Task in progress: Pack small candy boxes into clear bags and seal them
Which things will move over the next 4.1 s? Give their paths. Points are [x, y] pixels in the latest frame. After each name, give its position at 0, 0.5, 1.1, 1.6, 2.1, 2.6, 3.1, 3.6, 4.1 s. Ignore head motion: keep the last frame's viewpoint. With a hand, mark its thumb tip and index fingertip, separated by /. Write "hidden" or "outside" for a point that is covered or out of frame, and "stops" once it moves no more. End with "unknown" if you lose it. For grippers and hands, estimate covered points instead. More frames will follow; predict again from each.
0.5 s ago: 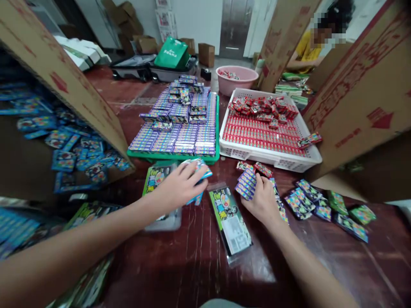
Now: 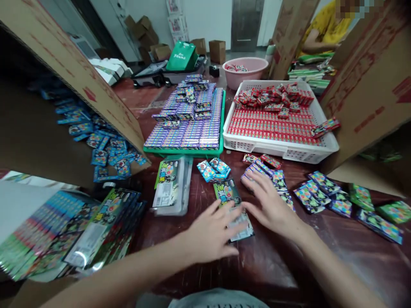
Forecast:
clear bag with green printed card: [233, 210] [227, 251] [218, 211] stops
blue candy box: hidden hidden [236, 199] [246, 202] [283, 242] [291, 244] [280, 243] [274, 230] [274, 230]
blue candy box: [207, 170] [208, 182] [209, 192] [210, 188] stops
purple candy box: hidden hidden hidden [273, 199] [308, 245] [317, 243] [292, 235] stops
green candy box: [362, 197] [362, 197] [362, 197] [362, 197] [362, 197] [362, 197] [362, 197] [378, 187] [350, 240]
left hand: [235, 243]/[242, 218] [220, 282]/[235, 242] [217, 208]/[210, 188] [247, 213]/[250, 184] [285, 259]/[292, 219] [295, 261]/[296, 222] [285, 254]/[293, 220] [288, 206]/[294, 193] [287, 155]/[278, 154]
right hand: [247, 212]/[241, 186] [201, 199]/[189, 182] [250, 213]/[241, 202] [277, 215]/[268, 181] [314, 262]/[306, 222] [319, 268]/[331, 230] [319, 244]/[321, 204] [381, 195]/[375, 182] [368, 258]/[376, 215]

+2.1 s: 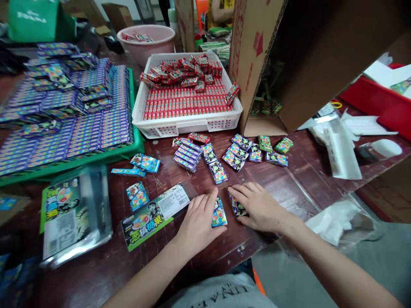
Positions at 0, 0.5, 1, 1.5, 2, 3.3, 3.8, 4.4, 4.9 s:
clear bag with green printed card: [155, 216] [155, 216] [155, 216] [155, 216] [155, 216] [155, 216] [158, 212] [161, 207] [176, 214]
blue candy box: [218, 212] [224, 211] [217, 214] [211, 205] stops
purple candy box: [238, 204] [243, 199] [226, 202] stops
green candy box: [265, 144] [265, 144] [265, 144] [270, 137] [259, 185] [289, 180] [273, 182] [253, 185] [251, 190]
red candy box: [199, 138] [199, 138] [199, 138] [199, 138] hidden [248, 177] [243, 188] [236, 204] [236, 204]
left hand: [223, 226]/[219, 190] [230, 222]/[223, 190] [224, 221]/[222, 190] [212, 180]/[214, 166] [206, 131]/[201, 133] [244, 174]/[239, 170] unknown
right hand: [241, 216]/[229, 187] [245, 219]/[245, 185] [240, 200]/[234, 166] [271, 142]/[269, 134] [270, 192]/[269, 159] [284, 180]/[284, 170] unknown

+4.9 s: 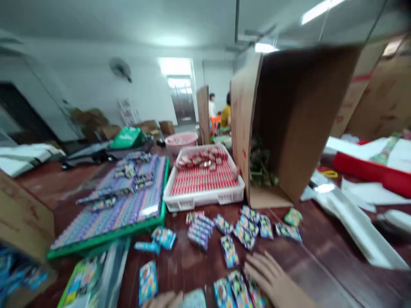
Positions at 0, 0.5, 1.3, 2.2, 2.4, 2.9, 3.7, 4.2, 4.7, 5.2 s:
clear bag with green printed card: [187, 301] outside outside outside outside outside outside outside outside outside
blue candy box: [224, 294] [220, 295] [230, 279] [229, 284] [231, 289] outside outside outside hidden hidden
purple candy box: [240, 290] [237, 296] [239, 281] [239, 286] [241, 289] outside outside [222, 307] outside hidden
green candy box: [266, 264] [265, 272] stops
red candy box: [256, 293] [256, 293] [256, 293] [256, 293] [256, 293] [256, 293] [256, 293] [256, 293] [256, 293] [245, 304]
right hand: [255, 304]/[240, 259] [234, 304]/[223, 274] outside/[227, 260] [240, 303]/[228, 263] [241, 307]/[227, 267] outside/[214, 297] outside/[209, 291] outside/[207, 286] outside outside/[229, 272]

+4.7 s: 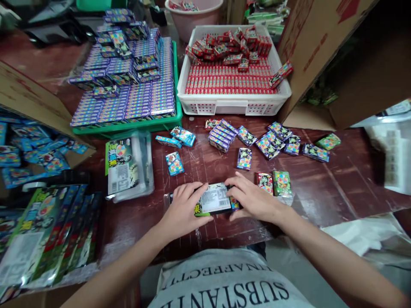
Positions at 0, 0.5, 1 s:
clear bag with green printed card: [202, 201] [205, 193] [212, 199]
red candy box: [264, 182] [257, 191] [250, 201]
left hand: [208, 215]/[209, 186] [208, 203]/[207, 177] [215, 218]/[220, 184]
right hand: [232, 218]/[227, 195] [248, 210]/[248, 176] [249, 220]/[239, 188]

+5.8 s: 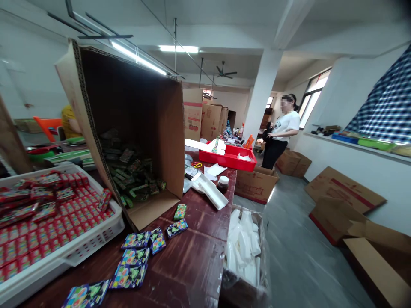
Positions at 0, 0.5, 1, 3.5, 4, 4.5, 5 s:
white sticker sheet: [211, 191] [211, 191] [211, 191] [205, 201] outside outside outside

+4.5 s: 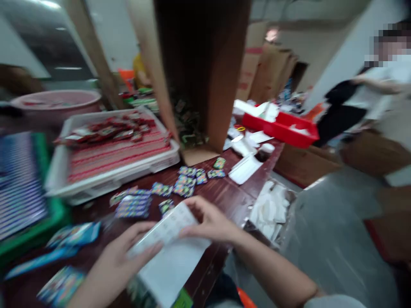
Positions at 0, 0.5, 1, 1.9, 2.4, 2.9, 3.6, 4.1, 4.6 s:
clear bag with green printed card: [157, 298] [157, 298] [157, 298] [157, 298] [157, 298] [157, 298] outside outside outside
white sticker sheet: [172, 255] [151, 267] [146, 281] [132, 286] [133, 275] [135, 281] [193, 252] stops
right hand: [183, 242]/[184, 207] [163, 242]/[167, 233] [155, 235]/[160, 234] [151, 228]/[154, 229] [140, 237]/[141, 212] [145, 226]/[147, 200] [151, 237]/[149, 209] [135, 273]/[110, 246] [141, 272]/[125, 235]

